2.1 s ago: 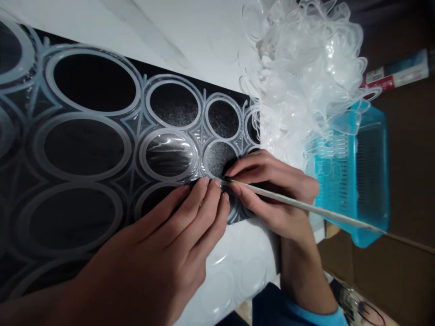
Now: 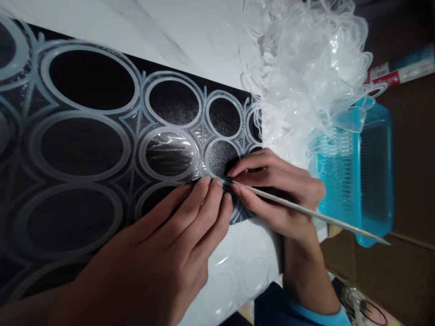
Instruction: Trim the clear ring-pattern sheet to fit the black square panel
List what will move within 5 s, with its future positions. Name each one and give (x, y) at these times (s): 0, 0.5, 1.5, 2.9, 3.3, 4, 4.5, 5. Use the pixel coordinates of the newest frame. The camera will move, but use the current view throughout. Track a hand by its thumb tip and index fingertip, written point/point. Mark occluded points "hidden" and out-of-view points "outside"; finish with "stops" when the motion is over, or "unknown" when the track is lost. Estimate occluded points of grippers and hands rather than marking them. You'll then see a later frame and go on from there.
slim white craft knife: (304, 210) (306, 207) (295, 214) (302, 213) (297, 212) (299, 212) (303, 210) (295, 216)
left hand: (211, 251)/(230, 206) (213, 250)/(231, 200) (214, 244)/(232, 198) stops
right hand: (234, 188)/(231, 191) (233, 187)/(233, 189) (235, 189)/(232, 193) (238, 189)/(235, 194) (237, 190)/(234, 196) (238, 188)/(235, 195) (243, 191)/(241, 198) (239, 194)/(237, 201)

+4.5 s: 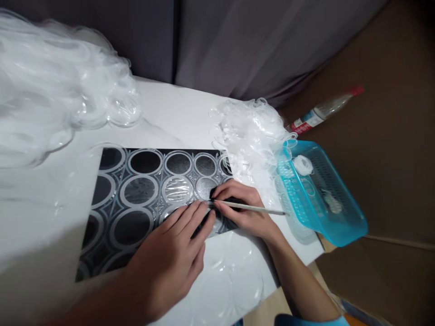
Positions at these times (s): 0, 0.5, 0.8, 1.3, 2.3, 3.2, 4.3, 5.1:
slim white craft knife: (247, 207) (246, 213) (247, 216) (276, 215) (277, 245) (275, 249) (244, 219) (258, 131)
left hand: (205, 240)/(217, 215) (206, 242)/(215, 214) (206, 244)/(215, 214) (205, 256)/(226, 232) (233, 278)/(245, 248) (229, 273)/(242, 246) (220, 254)/(220, 219) (225, 259)/(223, 222)
right hand: (216, 203)/(216, 207) (214, 205)/(215, 210) (214, 207)/(214, 211) (243, 202)/(243, 199) (248, 235)/(248, 238) (257, 215)/(246, 213) (213, 211)/(213, 216) (241, 126)/(241, 130)

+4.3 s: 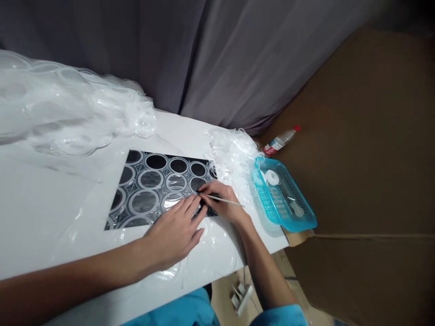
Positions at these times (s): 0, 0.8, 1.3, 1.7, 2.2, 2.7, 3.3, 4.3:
slim white craft knife: (222, 200) (235, 148) (236, 194) (241, 217) (234, 222) (228, 223) (225, 222) (226, 215)
left hand: (204, 227)/(206, 205) (207, 230)/(208, 206) (209, 243)/(214, 219) (209, 259)/(216, 232) (207, 256)/(212, 228) (202, 258)/(206, 227) stops
right hand: (201, 194)/(201, 199) (224, 144)/(224, 147) (214, 191)/(214, 194) (218, 210)/(218, 212) (211, 216)/(212, 216) (206, 218)/(204, 219) (201, 217)/(200, 219) (214, 195)/(207, 194)

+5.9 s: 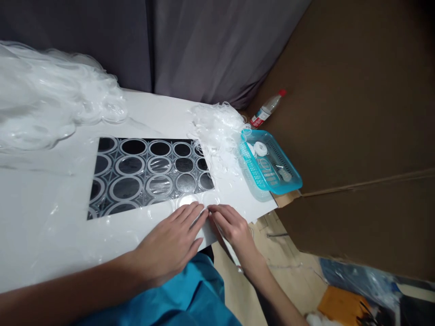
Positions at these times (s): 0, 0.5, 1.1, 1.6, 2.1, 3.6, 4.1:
slim white craft knife: (228, 244) (235, 214) (224, 238) (242, 164) (249, 230) (265, 211) (249, 184)
left hand: (204, 237)/(209, 211) (205, 238)/(211, 213) (205, 238)/(209, 214) (203, 239)/(211, 215) (198, 259)/(215, 240) (199, 265)/(215, 239) (195, 275)/(212, 246)
right hand: (215, 218)/(206, 218) (213, 210)/(211, 212) (218, 218)/(207, 218) (235, 157)/(230, 157) (222, 233)/(225, 239) (240, 195)/(238, 199) (226, 177)/(227, 182)

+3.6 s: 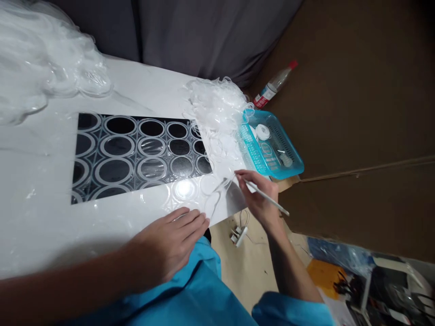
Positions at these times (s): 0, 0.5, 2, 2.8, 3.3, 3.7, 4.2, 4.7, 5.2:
slim white craft knife: (265, 196) (249, 167) (217, 206) (219, 232) (219, 236) (213, 277) (247, 144) (242, 229) (251, 228)
left hand: (195, 247)/(212, 223) (191, 256)/(209, 229) (181, 246)/(190, 214) (183, 261)/(191, 244) (178, 272)/(192, 246) (179, 279)/(188, 247) (177, 280)/(191, 247) (178, 270)/(192, 242) (147, 259)/(163, 228)
right hand: (239, 179)/(237, 183) (225, 160)/(226, 165) (195, 186)/(187, 187) (188, 234)/(190, 239) (191, 238)/(187, 238) (196, 239)/(187, 243) (234, 138)/(232, 140) (216, 216)/(213, 220) (219, 216)/(218, 217)

